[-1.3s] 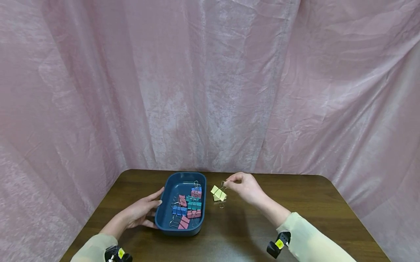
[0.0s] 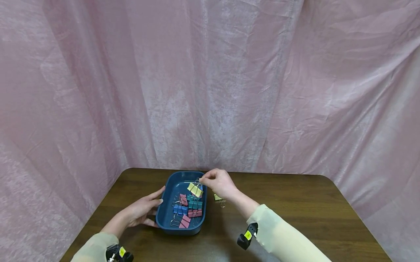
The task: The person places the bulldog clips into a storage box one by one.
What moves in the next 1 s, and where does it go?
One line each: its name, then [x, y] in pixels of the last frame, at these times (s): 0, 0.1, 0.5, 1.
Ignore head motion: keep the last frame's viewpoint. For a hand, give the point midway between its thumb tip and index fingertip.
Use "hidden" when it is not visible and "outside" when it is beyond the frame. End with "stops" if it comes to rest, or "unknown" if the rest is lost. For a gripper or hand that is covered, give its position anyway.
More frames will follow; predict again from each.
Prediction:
yellow bulldog clip: [195, 190] [194, 191] [189, 197] [188, 204]
right hand: [198, 181] [197, 181] [192, 187] [190, 194]

